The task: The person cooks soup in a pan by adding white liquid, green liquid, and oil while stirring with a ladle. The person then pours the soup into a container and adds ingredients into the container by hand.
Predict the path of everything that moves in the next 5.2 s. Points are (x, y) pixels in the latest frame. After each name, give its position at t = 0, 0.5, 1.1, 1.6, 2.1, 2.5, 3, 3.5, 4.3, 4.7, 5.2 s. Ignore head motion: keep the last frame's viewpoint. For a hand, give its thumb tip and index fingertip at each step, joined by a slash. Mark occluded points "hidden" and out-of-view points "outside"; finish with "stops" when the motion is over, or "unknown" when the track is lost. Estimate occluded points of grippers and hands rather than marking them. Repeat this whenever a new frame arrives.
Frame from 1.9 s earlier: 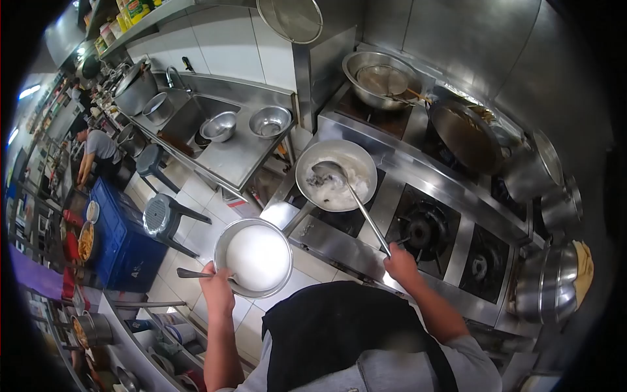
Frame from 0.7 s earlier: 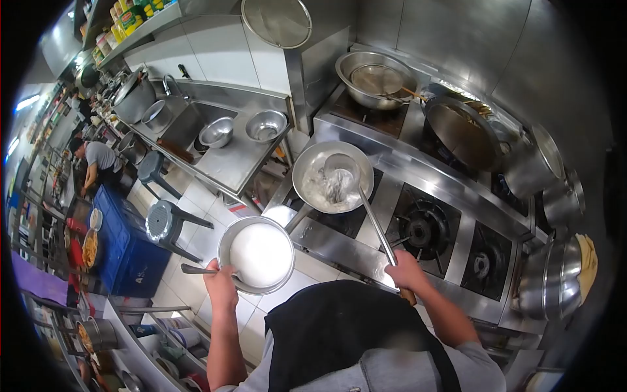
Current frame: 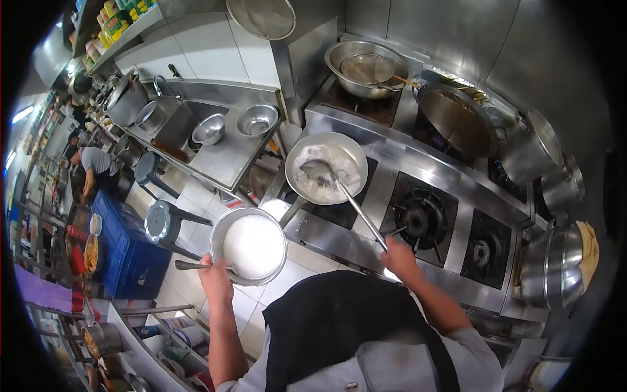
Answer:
long steel ladle with wooden handle: (352, 201) (363, 177) (364, 204) (355, 212) (349, 187) (357, 184) (356, 205) (367, 205) (360, 200) (364, 181) (359, 203)
metal pot of white liquid with spoon: (249, 246) (249, 247) (251, 240) (249, 214) (253, 224) (284, 257) (329, 260) (343, 252) stops
left hand: (225, 261)/(224, 255) (227, 262)/(225, 257) (226, 253)/(226, 247) (225, 227)/(224, 221) (227, 238)/(228, 233) (257, 262)/(261, 249) (304, 263)/(307, 254) (320, 262)/(321, 259) stops
right hand: (385, 253)/(390, 245) (392, 227)/(395, 221) (380, 250)/(385, 253) (389, 276)/(396, 268) (383, 238)/(386, 230) (389, 228)/(391, 221) (379, 242)/(380, 242) (402, 251)/(406, 250) (401, 248)/(405, 242) (399, 226)/(403, 220) (382, 235)/(387, 237)

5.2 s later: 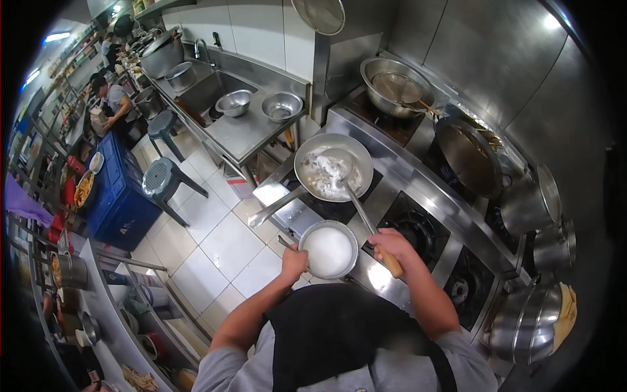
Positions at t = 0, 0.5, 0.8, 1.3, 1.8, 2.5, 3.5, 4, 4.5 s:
long steel ladle with wooden handle: (357, 204) (368, 214) (375, 214) (369, 205) (368, 198) (372, 205) (368, 208) (361, 201) (369, 186)
metal pot of white liquid with spoon: (328, 250) (329, 250) (340, 252) (351, 251) (351, 251) (351, 251) (351, 252) (347, 257) (348, 256)
left hand: (305, 253)/(307, 251) (304, 252)/(307, 248) (316, 250)/(318, 249) (335, 244)/(322, 246) (263, 225)/(259, 215) (261, 229)/(258, 219) (328, 242)/(322, 246) (322, 256)/(318, 259) (323, 256)/(320, 260)
right hand: (370, 240)/(374, 244) (381, 260)/(383, 261) (396, 262)/(400, 261) (401, 259)/(403, 255) (399, 250)/(402, 246) (386, 243)/(390, 243) (398, 258)/(401, 255) (395, 251)/(399, 247) (392, 235)/(397, 231)

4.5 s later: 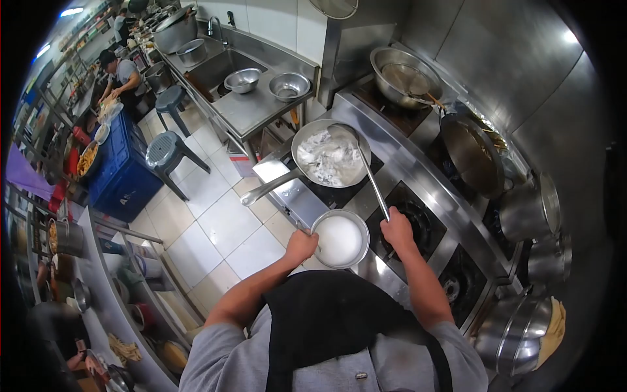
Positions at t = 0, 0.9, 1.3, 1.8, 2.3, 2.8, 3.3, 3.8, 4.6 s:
long steel ladle with wooden handle: (367, 170) (368, 186) (369, 179) (354, 196) (368, 190) (357, 199) (351, 178) (361, 182) (375, 185)
right hand: (386, 221)/(392, 218) (377, 228)/(380, 232) (381, 226)/(385, 226) (365, 220)/(371, 225) (379, 235)/(382, 238) (388, 267)/(393, 262) (382, 235)/(388, 231) (372, 225)/(378, 224) (382, 233)/(385, 236)

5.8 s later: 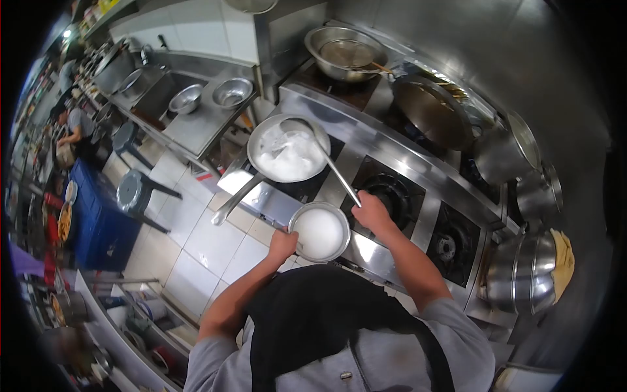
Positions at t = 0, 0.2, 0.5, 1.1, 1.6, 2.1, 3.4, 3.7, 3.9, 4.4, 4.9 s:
long steel ladle with wooden handle: (328, 158) (330, 172) (324, 181) (335, 176) (323, 185) (322, 161) (325, 179) (311, 192) (305, 187) (318, 164) (303, 183)
metal pot of white liquid with spoon: (319, 232) (319, 232) (318, 231) (318, 232) (305, 230) (248, 167) (222, 132) (185, 152) (165, 181) (179, 246) (197, 251)
left hand: (294, 233)/(293, 230) (294, 232)/(293, 230) (294, 232)/(292, 233) (294, 232)/(290, 230) (277, 231)/(283, 228) (219, 168)/(223, 166) (194, 137)/(194, 134) (160, 167)/(159, 162) (143, 199)/(142, 193) (165, 265)/(163, 262) (182, 268)/(181, 265)
right hand: (357, 206)/(361, 202) (351, 210)/(355, 209) (338, 209)/(342, 213) (364, 226)/(368, 226) (370, 234)/(374, 230) (356, 210)/(359, 206) (346, 231)/(351, 234) (348, 255)/(354, 251) (341, 247)/(347, 242) (344, 210)/(350, 205) (323, 212)/(326, 216)

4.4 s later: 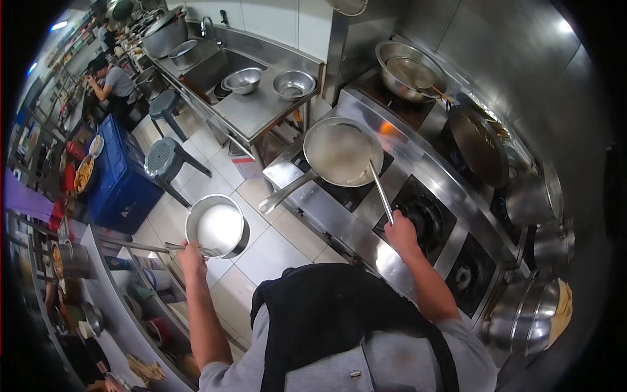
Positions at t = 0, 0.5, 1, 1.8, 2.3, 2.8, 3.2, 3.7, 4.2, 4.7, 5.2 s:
long steel ladle with wooden handle: (374, 175) (363, 191) (375, 190) (360, 174) (359, 184) (319, 181) (327, 190) (343, 183) (321, 176) (325, 185) (342, 170)
metal pot of white liquid with spoon: (217, 226) (233, 235) (232, 228) (217, 209) (227, 125) (245, 105) stops
left hand: (197, 243)/(195, 239) (214, 249)/(213, 246) (213, 242)/(209, 236) (196, 221)/(196, 219) (207, 132)/(208, 130) (226, 107)/(226, 108) stops
right hand: (390, 224)/(395, 220) (377, 222)/(379, 227) (383, 248)/(390, 251) (369, 231)/(375, 229) (350, 235)/(356, 235) (308, 221)/(311, 229) (305, 244)/(307, 249) (331, 228)/(338, 231) (309, 216)/(311, 227) (309, 257)/(316, 261) (332, 232)/(340, 231)

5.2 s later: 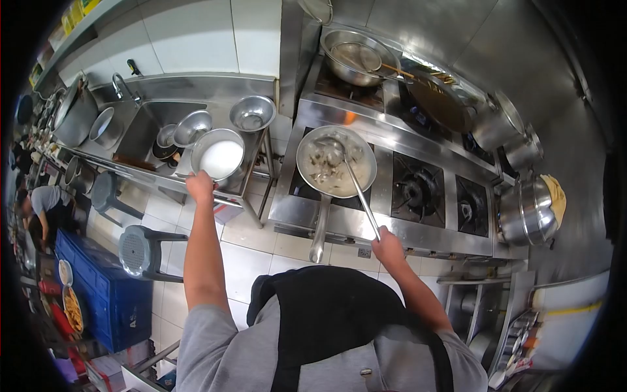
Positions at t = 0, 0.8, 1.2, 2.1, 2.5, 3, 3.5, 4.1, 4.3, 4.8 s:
long steel ladle with wooden handle: (355, 182) (364, 204) (386, 192) (362, 205) (374, 196) (375, 182) (358, 203) (354, 210) (345, 201) (364, 177)
right hand: (376, 240)/(382, 236) (378, 238)/(383, 244) (395, 247)/(401, 252) (377, 239)/(381, 245) (383, 247)/(387, 252) (386, 232)/(392, 231) (372, 240)/(377, 246) (384, 275)/(389, 270) (373, 265)/(378, 258) (384, 232)/(388, 228)

